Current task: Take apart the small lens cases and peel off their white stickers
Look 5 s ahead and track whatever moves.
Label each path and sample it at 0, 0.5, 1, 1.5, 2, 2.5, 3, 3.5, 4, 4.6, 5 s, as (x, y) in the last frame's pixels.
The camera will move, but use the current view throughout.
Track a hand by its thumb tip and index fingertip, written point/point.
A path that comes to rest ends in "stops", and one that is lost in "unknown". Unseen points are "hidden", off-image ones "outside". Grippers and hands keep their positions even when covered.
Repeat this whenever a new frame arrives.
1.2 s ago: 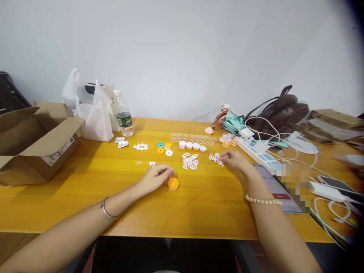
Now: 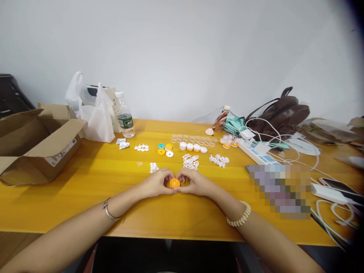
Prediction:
orange round case cap: (175, 183) (211, 145) (204, 147) stops
left hand: (178, 191)/(174, 183) (176, 192)/(175, 182) (177, 192)/(176, 182) (176, 191)/(176, 182) (174, 190)/(175, 183) (173, 186)/(176, 186) (171, 184)/(174, 187) (171, 184)/(173, 187) (174, 187)/(174, 187) (164, 171)/(165, 173) (154, 168)/(153, 171)
right hand: (177, 190)/(177, 183) (209, 147)/(211, 144) (202, 149)/(207, 147) (183, 170)/(187, 169) (176, 196)/(178, 184) (178, 193)/(176, 186) (178, 192)/(175, 186) (178, 193)/(176, 187) (177, 193)/(174, 186) stops

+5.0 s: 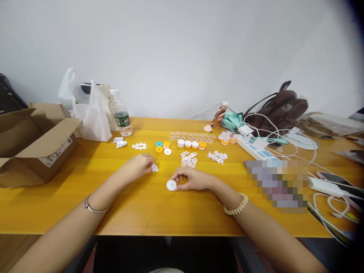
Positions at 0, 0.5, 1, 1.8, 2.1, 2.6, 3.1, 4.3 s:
white round case base: (171, 185) (172, 185) (172, 186) (175, 186) (173, 186) (173, 184) (172, 181) (169, 151)
left hand: (152, 166)/(151, 169) (167, 179)/(168, 177) (175, 186)/(175, 186) (174, 184)/(174, 184) (173, 181)/(172, 181) (156, 165)/(156, 168) (172, 186)/(172, 177) (170, 152)/(168, 152)
right hand: (176, 190)/(171, 183) (176, 190)/(172, 183) (174, 191)/(176, 184) (174, 190)/(177, 185) (174, 190)/(176, 185) (176, 190)/(171, 182) (177, 188)/(171, 179) (177, 189)/(176, 176)

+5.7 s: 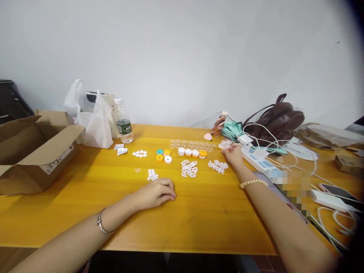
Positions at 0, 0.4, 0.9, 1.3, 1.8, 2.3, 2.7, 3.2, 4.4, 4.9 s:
orange round case: (230, 149) (231, 149) (188, 172) (176, 190) (176, 192) (177, 193) (176, 195) stops
clear plastic lid: hidden hidden (189, 166) (178, 185) (177, 188) stops
left hand: (174, 197)/(176, 200) (162, 179)/(165, 181) (136, 156)/(134, 156) (162, 178)/(161, 173) (182, 201)/(173, 192) (179, 202)/(173, 196) (177, 203)/(173, 196) (179, 204)/(173, 196) (178, 205)/(174, 197) (177, 204)/(179, 195)
right hand: (222, 149)/(231, 145) (224, 149)/(231, 146) (188, 175)/(189, 164) (179, 196)/(176, 181) (175, 200)/(181, 190) (173, 195)/(184, 198) (179, 197)/(177, 192) (176, 197)/(180, 176) (177, 200)/(176, 187) (179, 196)/(174, 188)

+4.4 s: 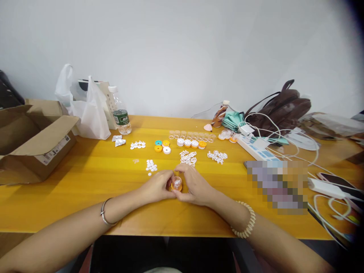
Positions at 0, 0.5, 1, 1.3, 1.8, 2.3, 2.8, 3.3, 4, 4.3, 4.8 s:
clear plastic lid: (177, 182) (177, 179) (212, 141) (187, 132) (166, 133) hidden hidden hidden hidden hidden hidden
small white plastic insert: hidden hidden (177, 183) (177, 183) (177, 183) (177, 182) (176, 183) (179, 161) (176, 172) (174, 172) (174, 175)
left hand: (177, 193)/(173, 186) (175, 192)/(177, 184) (179, 194)/(174, 185) (180, 194)/(175, 185) (179, 194)/(175, 184) (180, 194)/(173, 185) (176, 192)/(171, 187) (178, 189)/(177, 183) (172, 171)/(173, 170) (172, 170)/(172, 171) (170, 173)/(171, 179)
right hand: (175, 189)/(174, 177) (177, 185)/(173, 177) (207, 143)/(212, 138) (187, 133)/(190, 126) (165, 135)/(165, 131) (169, 155)/(172, 157) (173, 187)/(177, 186) (175, 162)/(174, 163) (174, 178)/(180, 171) (175, 178)/(176, 169) (174, 180)/(174, 173)

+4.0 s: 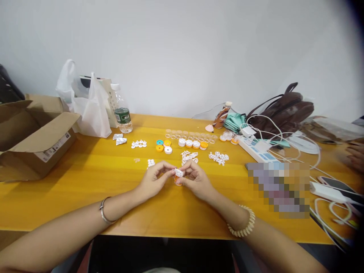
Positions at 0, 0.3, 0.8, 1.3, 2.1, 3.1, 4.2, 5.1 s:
small white plastic insert: (179, 173) (177, 173) (176, 175) (175, 176) (175, 175) (170, 171) (174, 172) (175, 171)
thin white plastic ring: hidden hidden hidden hidden (177, 174) (199, 151) (193, 152) hidden
left hand: (174, 172)/(175, 170) (175, 171)/(174, 171) (172, 174)/(173, 180) (171, 173)/(172, 179) (174, 173)/(173, 182) (170, 169)/(169, 177) (172, 171)/(174, 178) (173, 174)/(176, 169)
right hand: (176, 179)/(182, 172) (178, 179)/(178, 170) (177, 181)/(176, 173) (176, 174)/(180, 182) (179, 171)/(184, 179) (202, 147)/(201, 152) (193, 150)/(194, 154) (176, 176)/(175, 174)

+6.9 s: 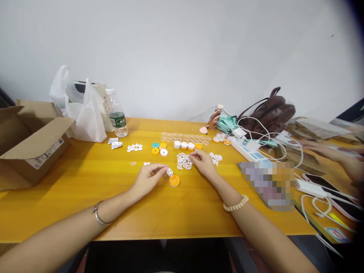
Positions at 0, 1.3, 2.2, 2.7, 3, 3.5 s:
small white plastic insert: (169, 172) (215, 153) hidden hidden hidden hidden
left hand: (167, 169)/(169, 169) (169, 171)/(172, 173) (175, 188)/(176, 175) (173, 189)/(175, 179) (174, 187)/(173, 181) (174, 187)/(171, 181)
right hand: (190, 156)/(189, 158) (216, 150)/(219, 154) (210, 151)/(215, 154) (174, 190)/(175, 182) stops

